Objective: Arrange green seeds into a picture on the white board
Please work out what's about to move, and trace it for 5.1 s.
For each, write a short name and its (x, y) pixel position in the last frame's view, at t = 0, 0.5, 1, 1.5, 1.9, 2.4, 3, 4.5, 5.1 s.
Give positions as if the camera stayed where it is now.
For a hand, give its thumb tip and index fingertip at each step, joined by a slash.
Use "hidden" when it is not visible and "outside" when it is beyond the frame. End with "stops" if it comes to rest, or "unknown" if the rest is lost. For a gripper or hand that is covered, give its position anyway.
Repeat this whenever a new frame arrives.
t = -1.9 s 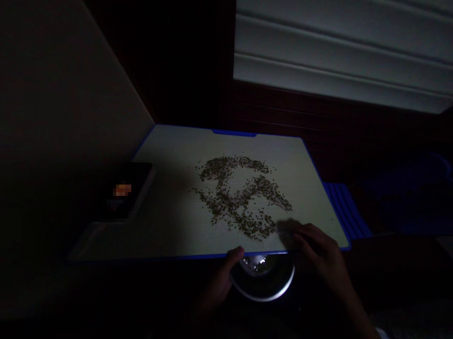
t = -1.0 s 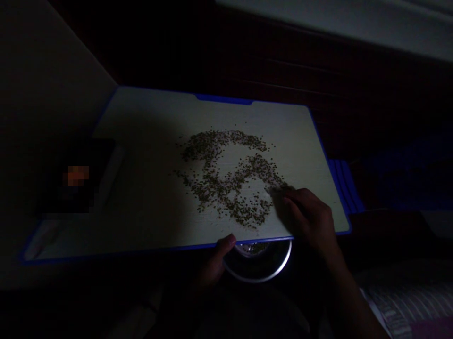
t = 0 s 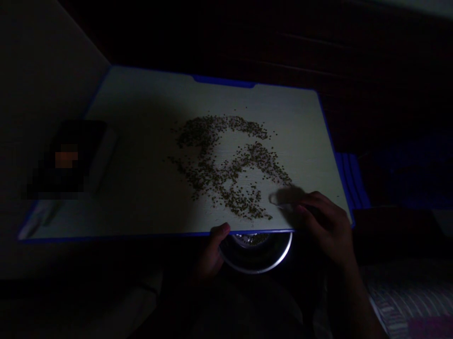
small clear plastic spoon: (280, 201) (279, 215) (280, 210) (278, 215) (278, 220) (276, 223) (275, 224) stops
right hand: (297, 210)/(293, 209) (291, 219)/(287, 216) (293, 216)/(289, 215) (289, 221)/(283, 218) (288, 224)/(282, 221) (287, 228)/(282, 227) (287, 229)/(282, 229) (284, 229)/(278, 227) (285, 232)/(278, 229)

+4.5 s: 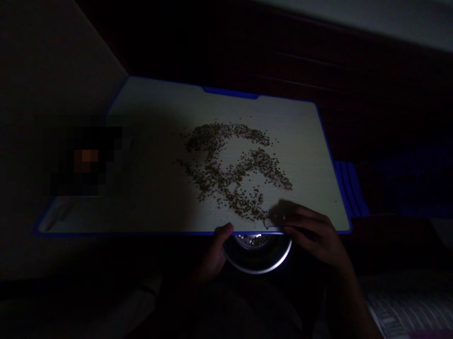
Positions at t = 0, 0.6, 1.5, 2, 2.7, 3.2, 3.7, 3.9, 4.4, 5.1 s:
small clear plastic spoon: (274, 224) (273, 225) (280, 217) (280, 208) (279, 216) (278, 223) (277, 225) (277, 226) (278, 220) (276, 224)
right hand: (285, 230)/(279, 228) (286, 233)/(279, 230) (291, 223)/(286, 221) (292, 217)/(287, 213) (290, 223)/(285, 220) (288, 227)/(284, 225) (288, 230)/(285, 230) (289, 231)/(284, 231) (289, 225)/(282, 222) (287, 229)/(282, 228)

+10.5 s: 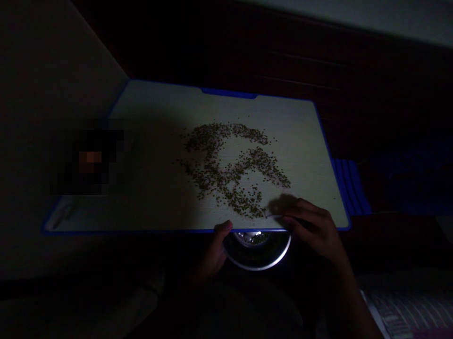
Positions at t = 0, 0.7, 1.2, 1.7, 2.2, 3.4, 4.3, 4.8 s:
small clear plastic spoon: (274, 214) (273, 220) (272, 222) (271, 224) (271, 222) (273, 204) (271, 216) (272, 214)
right hand: (285, 221)/(279, 217) (283, 226)/(277, 223) (283, 228)/(276, 225) (283, 230)/(277, 227) (282, 228)/(277, 227) (285, 214)/(279, 209) (282, 223)/(275, 219) (283, 222)/(277, 218)

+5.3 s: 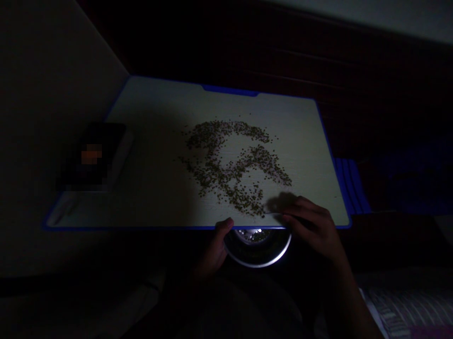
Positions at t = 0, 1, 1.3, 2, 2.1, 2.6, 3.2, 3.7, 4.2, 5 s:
small clear plastic spoon: (272, 211) (273, 215) (273, 217) (273, 221) (272, 221) (272, 215) (271, 216) (271, 221) (271, 220) (270, 218)
right hand: (284, 219)/(277, 214) (283, 221)/(279, 218) (284, 223)/(279, 220) (283, 226)/(278, 225) (283, 226)/(278, 225) (283, 221)/(277, 218) (282, 223)/(275, 221) (283, 227)/(277, 225) (282, 227)/(275, 223) (283, 224)/(277, 220)

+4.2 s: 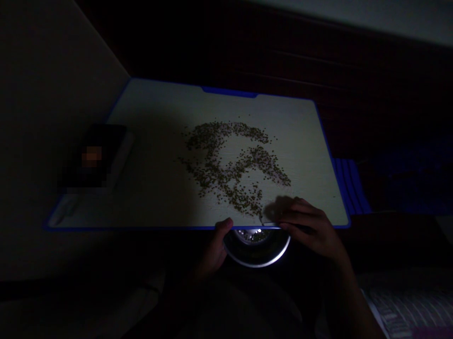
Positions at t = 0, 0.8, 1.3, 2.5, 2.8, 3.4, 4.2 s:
small clear plastic spoon: (270, 220) (270, 217) (268, 214) (270, 223) (269, 218) (268, 209) (276, 205)
right hand: (281, 227)/(274, 223) (282, 223)/(276, 220) (280, 221)/(273, 217) (282, 229)/(276, 228) (281, 223)/(275, 222) (279, 218)/(274, 212) (287, 209)/(284, 208)

